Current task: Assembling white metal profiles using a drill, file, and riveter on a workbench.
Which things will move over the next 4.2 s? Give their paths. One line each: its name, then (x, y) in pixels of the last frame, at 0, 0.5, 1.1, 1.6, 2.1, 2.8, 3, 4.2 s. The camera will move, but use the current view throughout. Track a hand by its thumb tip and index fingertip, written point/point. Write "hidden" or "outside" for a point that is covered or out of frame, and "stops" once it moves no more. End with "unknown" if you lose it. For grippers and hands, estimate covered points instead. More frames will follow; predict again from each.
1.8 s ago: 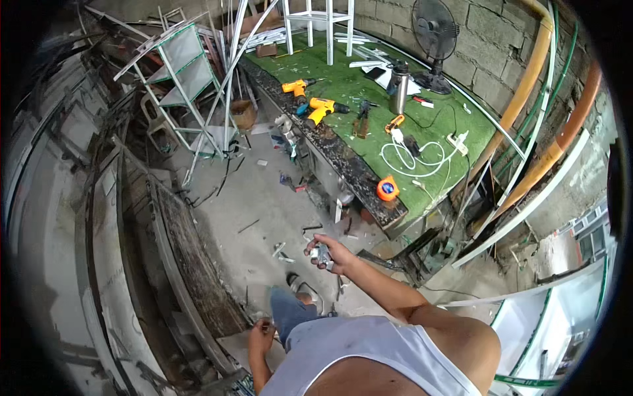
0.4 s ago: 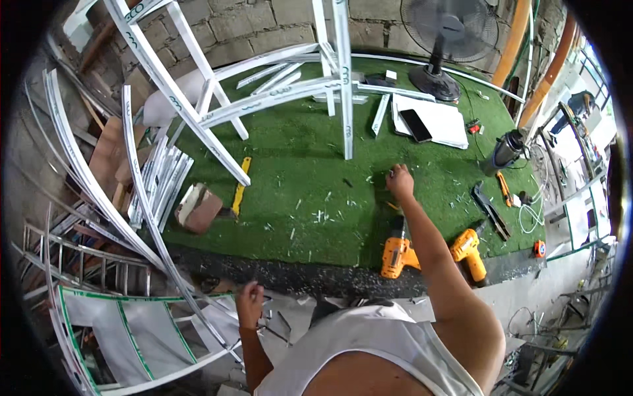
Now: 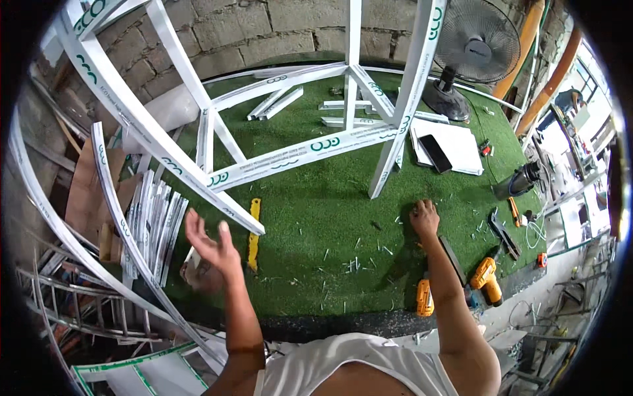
white metal frame assembly: (272, 129) (228, 102) (173, 87) (211, 102) stops
black smartphone: (435, 152) (435, 152) (435, 152) (435, 152) (435, 152) (435, 152) (435, 152) (448, 207)
short white metal profile: (260, 88) (260, 88) (260, 88) (260, 88) (260, 88) (243, 105) (251, 101) (269, 246)
short white metal profile: hidden (294, 69) (294, 69) (294, 69) (304, 75) (317, 85) (322, 183) (306, 208)
short white metal profile: (420, 115) (420, 115) (420, 115) (415, 118) (399, 110) (363, 94) (341, 214) (350, 232)
left hand: (222, 223)/(192, 214) (135, 121)/(142, 128) (113, 124)/(115, 136) (229, 125)/(229, 116) (258, 95)/(252, 87) (229, 118)/(231, 116) (241, 120)/(236, 115) (278, 291)/(265, 290)
right hand: (413, 212)/(419, 205) (411, 215)/(419, 208) (412, 187)/(418, 173) (409, 119)/(407, 109) (316, 68)/(316, 57) (348, 110)/(357, 105) (339, 226)/(348, 214) (420, 224)/(442, 212)

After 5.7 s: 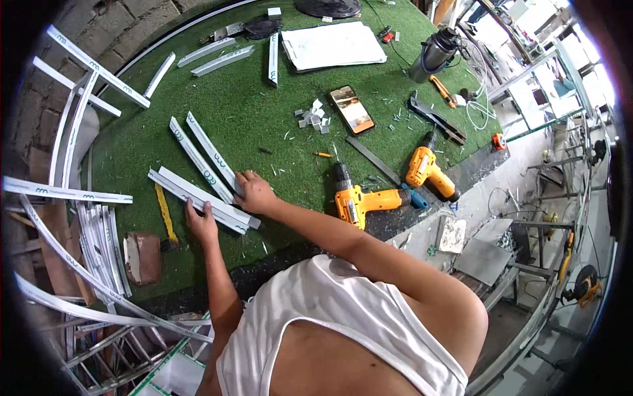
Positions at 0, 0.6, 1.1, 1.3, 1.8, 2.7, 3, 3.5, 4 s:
right hand: (238, 196)/(237, 174) (310, 126)/(315, 112) (361, 104)/(364, 103) (366, 100)/(367, 100) (354, 116)/(356, 111) (347, 112)/(364, 104) (350, 112)/(364, 105) (350, 117)/(362, 105) (342, 113)/(363, 103)

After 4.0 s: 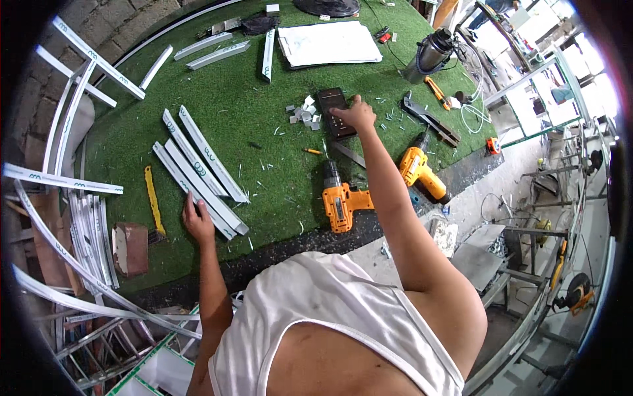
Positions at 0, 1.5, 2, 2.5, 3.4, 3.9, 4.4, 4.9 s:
right hand: (334, 111)/(356, 102) (336, 114)/(357, 97) (342, 120)/(352, 100) (347, 116)/(357, 100) (353, 112)/(356, 97) (353, 113)/(358, 99) (338, 115)/(360, 94) (339, 118)/(356, 95)

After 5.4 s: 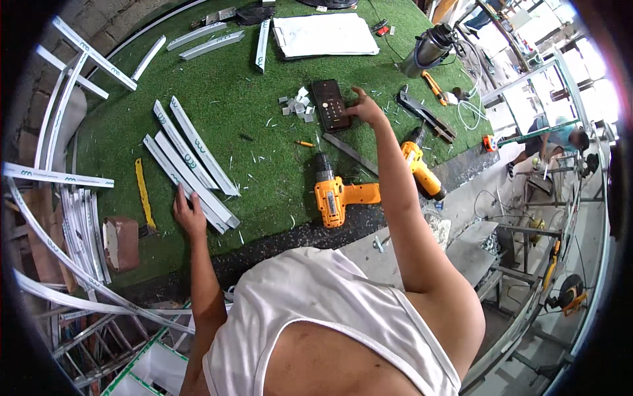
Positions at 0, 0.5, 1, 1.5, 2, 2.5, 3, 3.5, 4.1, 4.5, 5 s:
short white metal profile: (184, 185) (181, 187) (177, 195) (192, 199) (191, 199) (194, 205) stops
short white metal profile: (196, 180) (196, 180) (192, 173) (197, 184) (194, 186) (196, 195) stops
short white metal profile: (184, 146) (184, 146) (184, 142) (183, 133) (186, 146) (200, 183) stops
short white metal profile: (203, 148) (203, 148) (203, 148) (194, 129) (206, 145) stops
left hand: (195, 195)/(181, 185) (191, 201)/(178, 191) (186, 205)/(173, 200) (204, 197)/(187, 185) (206, 190)/(187, 178) (217, 193)/(192, 183) stops
right hand: (343, 111)/(352, 90) (325, 102)/(329, 91) (211, 198)/(206, 185) (207, 175)/(207, 164) (214, 186)/(215, 175) (320, 123)/(329, 106) (340, 118)/(349, 112) (342, 119)/(349, 111) (348, 114)/(350, 110) (346, 113)/(350, 111) (340, 106)/(352, 110)

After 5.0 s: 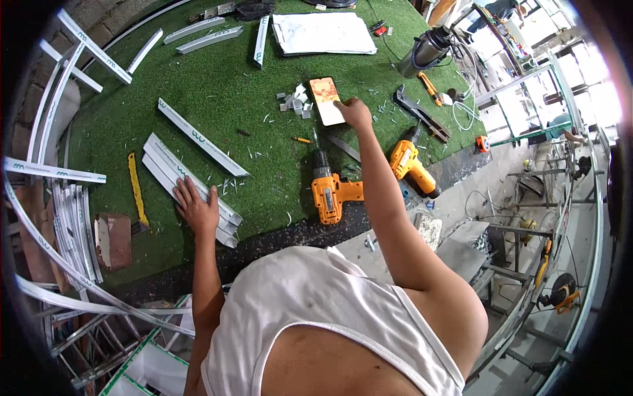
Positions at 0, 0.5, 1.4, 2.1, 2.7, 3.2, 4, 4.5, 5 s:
short white metal profile: (189, 201) (189, 201) (229, 240) (240, 249) (248, 249) (246, 258) (239, 233) stops
short white metal profile: (190, 191) (190, 190) (222, 234) (235, 238) (242, 241) (241, 248) (233, 226) stops
short white metal profile: (196, 179) (196, 178) (211, 231) (225, 228) (234, 231) (234, 241) (225, 220) stops
short white metal profile: (201, 140) (201, 140) (200, 140) (210, 210) (224, 224) (226, 237) (217, 216) stops
right hand: (337, 104)/(348, 108) (347, 97)/(354, 105) (239, 170)/(243, 150) (271, 208)/(263, 196) (284, 232)/(274, 212) (303, 246)/(294, 223) (307, 210)/(305, 204) (307, 206)/(304, 200) (309, 203)/(307, 198)

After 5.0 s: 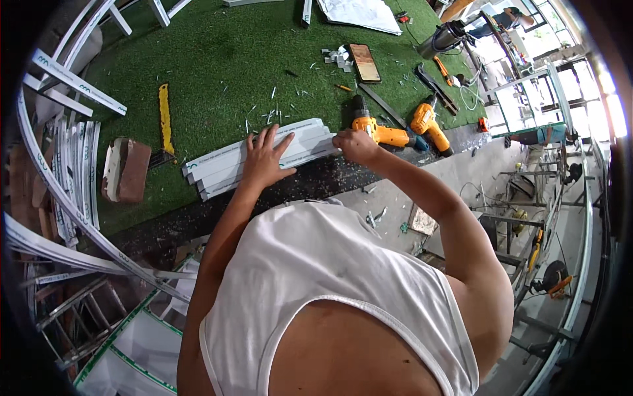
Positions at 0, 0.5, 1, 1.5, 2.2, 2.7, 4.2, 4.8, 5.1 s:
metal file with blue handle: (392, 114) (392, 114) (392, 114) (392, 114) (392, 114) (392, 114) (434, 143) (392, 138) (353, 124)
single small metal bracket: hidden hidden hidden hidden hidden hidden (321, 65) (308, 81) (342, 100)
left hand: (289, 169)/(291, 134) (291, 167)/(291, 133) (298, 168)/(290, 132) (297, 169)/(289, 134) (299, 170)/(289, 134) (233, 142)/(241, 148) (326, 69)/(317, 76) (307, 82)/(307, 85) (339, 99)/(347, 103)
right hand: (340, 149)/(338, 145) (341, 149)/(339, 146) (316, 111)/(315, 109) (317, 125)/(318, 121) (318, 125)/(316, 121) (264, 155)/(258, 139) (437, 156)/(432, 139) (416, 178)/(414, 153) (395, 163)/(388, 139)

